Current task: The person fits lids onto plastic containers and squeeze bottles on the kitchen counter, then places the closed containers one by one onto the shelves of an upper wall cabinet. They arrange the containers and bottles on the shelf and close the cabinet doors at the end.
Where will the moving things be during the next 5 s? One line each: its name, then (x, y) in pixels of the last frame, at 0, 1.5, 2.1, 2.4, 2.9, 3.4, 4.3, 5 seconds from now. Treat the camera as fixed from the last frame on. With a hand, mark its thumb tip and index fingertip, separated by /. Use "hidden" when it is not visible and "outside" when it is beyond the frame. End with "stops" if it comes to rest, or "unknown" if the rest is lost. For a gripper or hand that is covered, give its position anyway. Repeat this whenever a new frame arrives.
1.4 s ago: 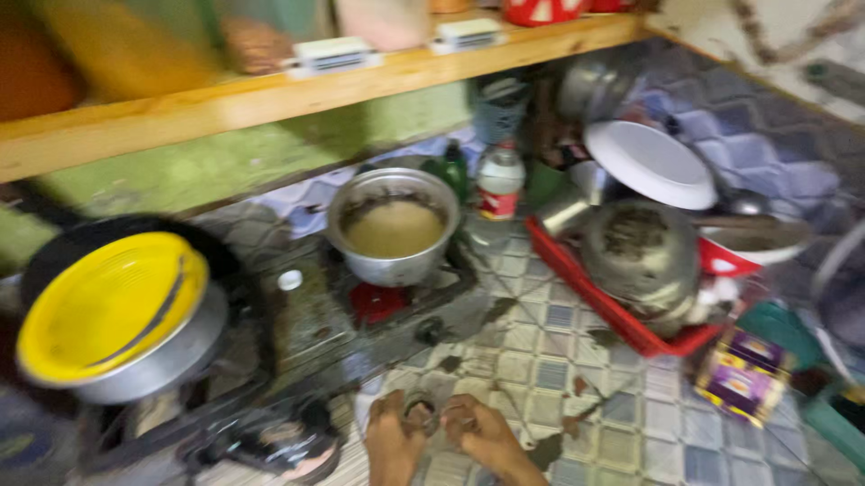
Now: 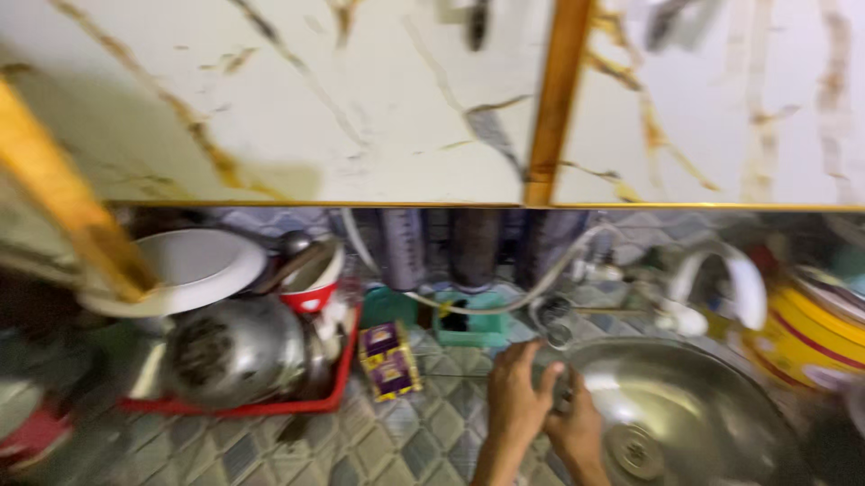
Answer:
left hand: (561, 364)/(543, 339) outside outside outside outside outside outside outside
right hand: (541, 407)/(570, 367) outside outside outside outside outside outside outside/(206, 479)

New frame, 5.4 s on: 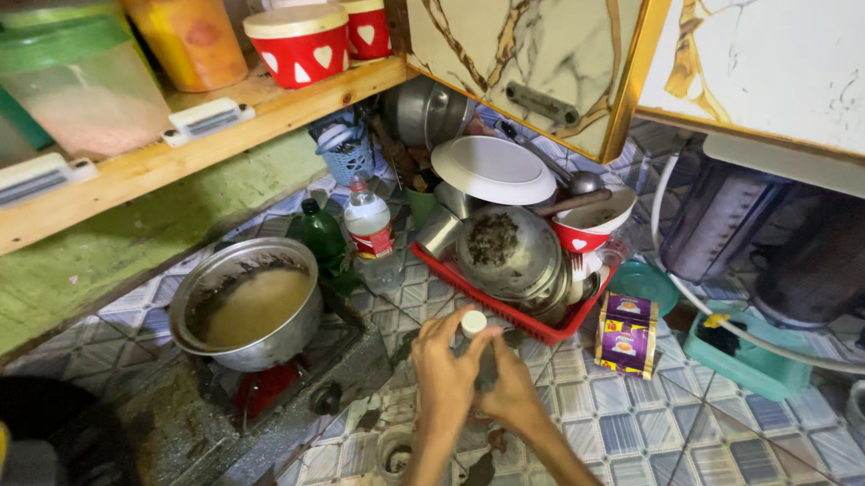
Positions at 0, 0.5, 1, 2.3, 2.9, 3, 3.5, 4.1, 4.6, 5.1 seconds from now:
white bottle cap: (473, 323) (480, 327) (452, 331) hidden hidden hidden hidden hidden hidden hidden
left hand: (495, 333)/(470, 309) (494, 337)/(487, 320) (477, 306)/(467, 330) unknown
right hand: (463, 379)/(484, 328) (477, 404)/(474, 366) (452, 411)/(461, 361) unknown

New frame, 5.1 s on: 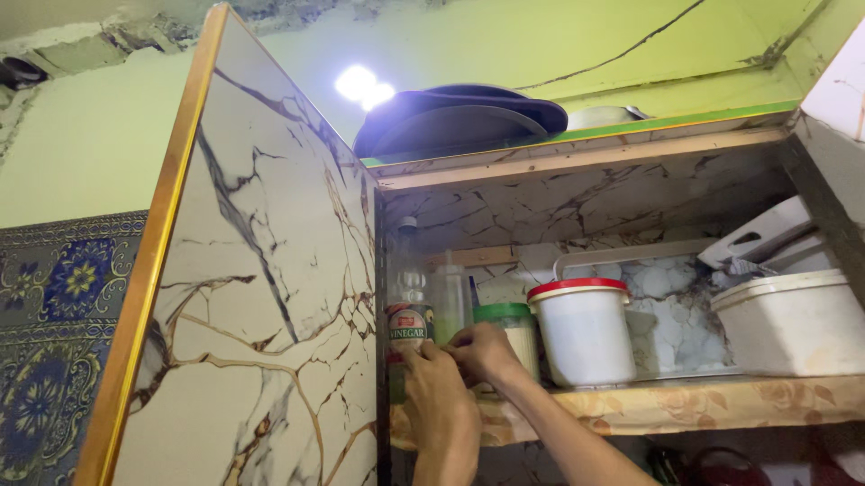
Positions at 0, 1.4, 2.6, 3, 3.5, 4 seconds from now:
black pink salt pouch: hidden hidden hidden outside (694, 425) (597, 304)

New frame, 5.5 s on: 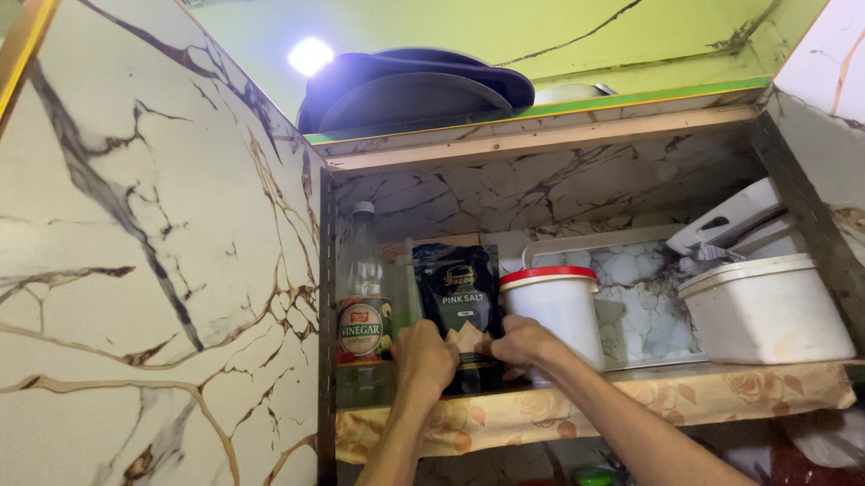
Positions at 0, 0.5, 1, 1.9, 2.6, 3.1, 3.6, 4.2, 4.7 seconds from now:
black pink salt pouch: (458, 315) (460, 321) (455, 345) hidden hidden hidden (463, 369) stops
left hand: (452, 342)/(436, 346) (454, 351)/(444, 353) (494, 397)/(484, 393) unknown
right hand: (476, 345)/(498, 352) (485, 356)/(510, 364) (510, 400)/(532, 378) unknown

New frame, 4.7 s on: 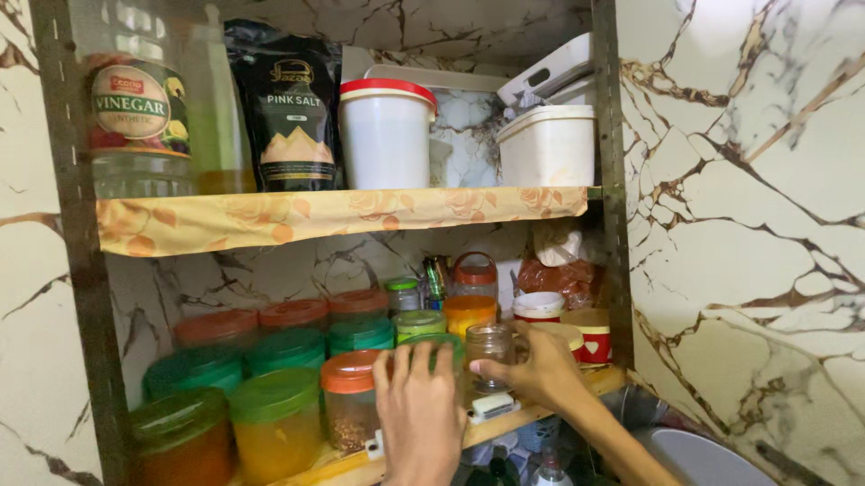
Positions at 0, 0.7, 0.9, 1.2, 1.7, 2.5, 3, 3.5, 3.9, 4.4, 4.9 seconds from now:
small open glass jar: (491, 355) (492, 374) stops
left hand: (453, 403)/(446, 341) (460, 403)/(457, 353) (485, 419)/(475, 380) outside/(514, 472) outside outside outside outside outside outside outside
right hand: (476, 369)/(506, 324) (493, 394)/(506, 366) (523, 424)/(543, 385) outside outside outside outside outside outside outside outside

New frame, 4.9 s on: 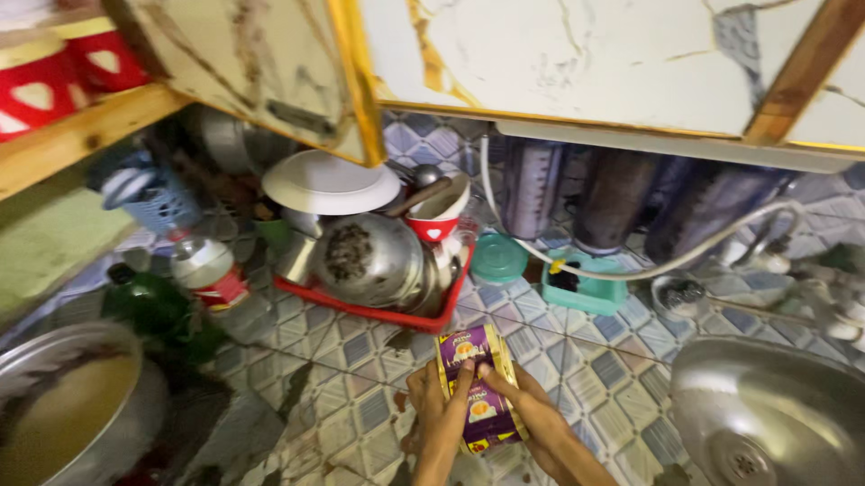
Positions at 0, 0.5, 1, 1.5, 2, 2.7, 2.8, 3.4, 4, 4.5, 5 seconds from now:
purple and yellow sachets: (480, 387) (345, 344) (36, 167) outside outside outside outside outside outside outside outside
left hand: (467, 365)/(450, 357) (318, 335)/(306, 313) (26, 179)/outside outside outside outside outside outside outside outside outside
right hand: (488, 367)/(483, 362) (354, 339)/(348, 315) (21, 171)/(28, 142) outside outside outside outside outside outside outside (290, 47)/outside

